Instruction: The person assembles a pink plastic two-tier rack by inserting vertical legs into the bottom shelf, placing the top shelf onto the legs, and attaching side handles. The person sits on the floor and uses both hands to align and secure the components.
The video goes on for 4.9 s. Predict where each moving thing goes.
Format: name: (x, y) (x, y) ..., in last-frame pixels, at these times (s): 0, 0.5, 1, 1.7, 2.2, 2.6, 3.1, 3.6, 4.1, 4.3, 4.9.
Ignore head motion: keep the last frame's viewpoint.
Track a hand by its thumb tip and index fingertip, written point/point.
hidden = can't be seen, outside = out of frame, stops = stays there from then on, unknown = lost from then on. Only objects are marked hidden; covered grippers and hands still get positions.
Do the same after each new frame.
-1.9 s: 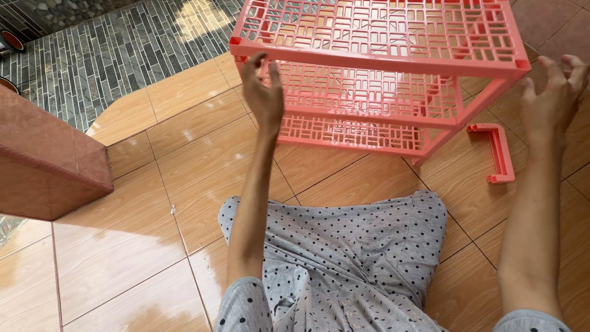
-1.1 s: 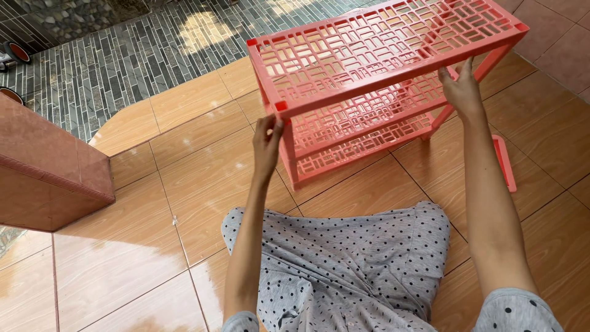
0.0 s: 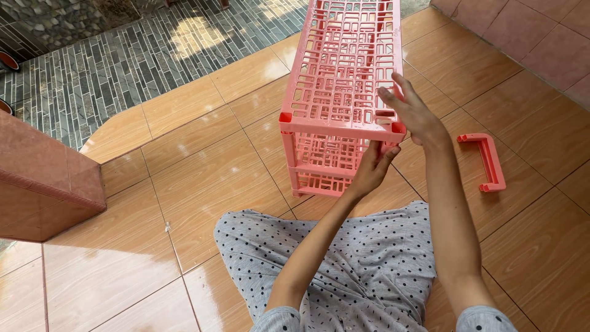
left hand: (396, 148)/(388, 125) (396, 151)/(390, 134) (399, 152)/(396, 131) (398, 150)/(393, 129) (394, 149)/(389, 129) (397, 151)/(389, 127) (395, 153)/(390, 134) (378, 142)/(373, 127) (365, 138)/(376, 150) (367, 139)/(378, 153) (264, 114)/(268, 112)
right hand: (384, 95)/(396, 78) (379, 100)/(386, 86) (384, 96)/(387, 85) (384, 97)/(385, 86) (389, 97)/(383, 88) (389, 96)/(382, 87) (390, 96)/(384, 83) (391, 95)/(385, 82) (383, 102)/(380, 87) (383, 107)/(379, 93) (374, 98)/(368, 88)

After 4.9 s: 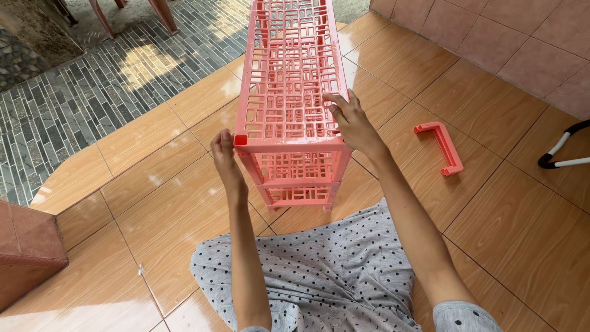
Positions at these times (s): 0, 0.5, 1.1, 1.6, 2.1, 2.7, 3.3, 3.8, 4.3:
pink plastic tiered rack: (292, 101) (282, 107) (277, 97) (278, 91) (277, 85) (272, 89) (308, 79) (340, 93) (321, 86)
left hand: (222, 136)/(227, 132) (277, 162)/(286, 157) (370, 151)/(362, 136) (377, 142)/(371, 124) (374, 144)/(363, 122) (330, 107)/(285, 117) (326, 99)/(288, 93) (284, 94)/(262, 88) (269, 89)/(223, 80)
right hand: (330, 104)/(323, 95) (340, 88)/(339, 75) (353, 88)/(353, 79) (328, 88)/(336, 71) (332, 87)/(342, 60) (357, 63)/(363, 49) (393, 73)/(412, 60) (406, 83)/(398, 96) (357, 109)/(342, 102)

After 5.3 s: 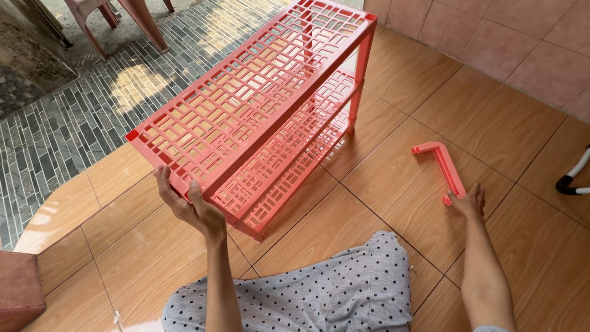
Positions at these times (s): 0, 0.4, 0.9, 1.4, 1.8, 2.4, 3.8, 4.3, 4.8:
pink plastic tiered rack: (263, 115) (266, 117) (253, 137) (248, 165) (249, 166) (249, 166) (254, 166) (233, 173) (242, 160)
pink U-shaped plastic handle: (452, 169) (445, 188) (367, 65) (271, 101) (229, 81) (149, 167) (154, 177) (144, 191) (171, 187)
pink U-shaped plastic handle: (445, 172) (438, 191) (357, 82) (263, 118) (238, 132) stops
left hand: (191, 184)/(167, 165) (193, 188)/(153, 177) (191, 199)/(156, 183) (218, 220)/(175, 208) (161, 216)/(166, 198) (127, 160)/(124, 143) (146, 159)/(141, 148) (117, 146)/(132, 132) (131, 149)/(136, 134)
right hand: (441, 187)/(482, 175) (427, 206)/(445, 208) (373, 109)/(381, 113) (293, 123)/(314, 108) (258, 114)/(274, 103) (189, 194)/(198, 166) (193, 211)/(200, 184) (128, 205)/(187, 177) (28, 146)/(39, 95)

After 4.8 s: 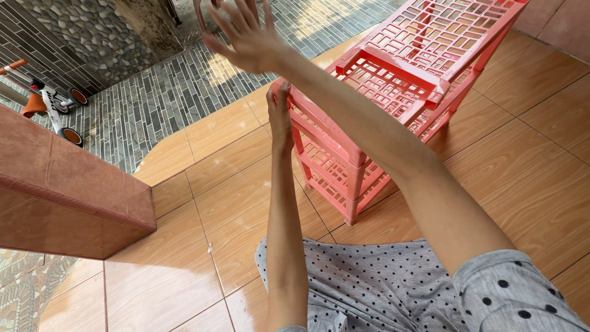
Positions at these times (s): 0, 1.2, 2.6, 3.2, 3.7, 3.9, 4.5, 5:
pink plastic tiered rack: (396, 97) (397, 108) (396, 85) (390, 102) (391, 112) (387, 121) (382, 114) (371, 110)
pink U-shaped plastic handle: (318, 120) (321, 127) (325, 110) (300, 112) (269, 100) (256, 98) (261, 70) (261, 70)
pink U-shaped plastic handle: (402, 65) (402, 65) (402, 65) (391, 63) (430, 80) (494, 51) (577, 50) (587, 40)
left hand: (286, 87)/(278, 80) (300, 96)/(296, 83) (340, 115)/(304, 121) (310, 109)/(286, 103) (265, 99)/(276, 94) (255, 89)/(227, 82) (360, 125)/(354, 114) (338, 121)/(336, 117)
right hand: (221, 74)/(225, 37) (290, 136)/(285, 77) (215, 32)/(231, 25) (382, 77)/(403, 55) (425, 97)/(437, 89) (471, 69)/(486, 68) (545, 56)/(557, 52) (563, 37)/(563, 19)

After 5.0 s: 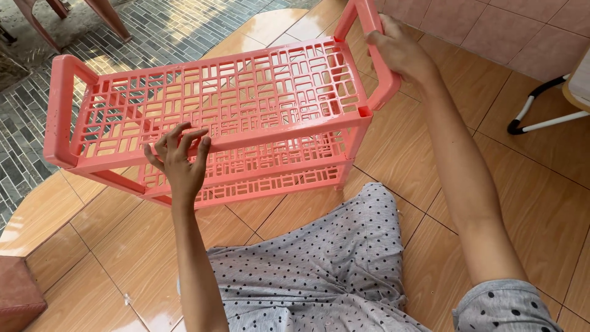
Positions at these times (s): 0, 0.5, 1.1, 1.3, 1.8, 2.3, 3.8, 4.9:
pink plastic tiered rack: (230, 124) (225, 130) (218, 125) (220, 130) (224, 130) (227, 122) (265, 99) (276, 98)
pink U-shaped plastic handle: (376, 41) (359, 57) (357, 48) (316, 113) stops
left hand: (209, 138)/(207, 134) (243, 133)/(236, 123) (372, 104)/(355, 81) (370, 118)/(352, 84) (353, 118)/(339, 77) (353, 117)/(342, 78) (267, 106)/(266, 133) (271, 103)/(270, 125)
right hand: (371, 36)/(370, 20) (353, 52)/(367, 42) (346, 48)/(368, 25) (374, 12)/(374, 20) (371, 17)/(390, 53) outside/(409, 37) outside/(379, 28) (334, 29)/(350, 60)

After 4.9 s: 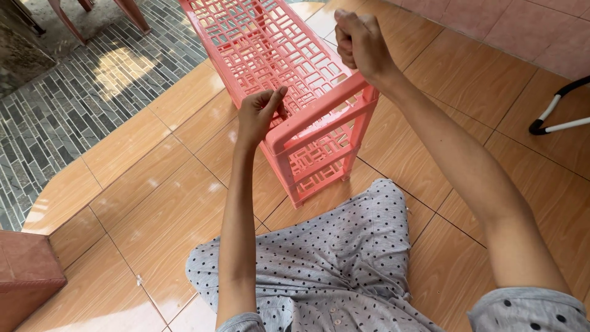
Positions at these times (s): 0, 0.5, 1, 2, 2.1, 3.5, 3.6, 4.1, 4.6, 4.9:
left hand: (281, 88)/(279, 110) (270, 97)/(226, 81) (269, 94)/(229, 76) (270, 98)/(227, 81) (269, 98)/(229, 83) (293, 152)/(288, 157) (292, 152)/(288, 156) (296, 147)/(289, 143) (300, 149)/(290, 145) (300, 153)/(290, 151)
right hand: (346, 11)/(362, 43) (359, 86)/(351, 83) (339, 142)/(341, 157) (325, 117)/(328, 134) (334, 129)/(337, 145) (308, 158)/(316, 159) (312, 153)/(320, 156) (331, 157)/(336, 173) (302, 129)/(303, 139) (328, 115)/(323, 123)

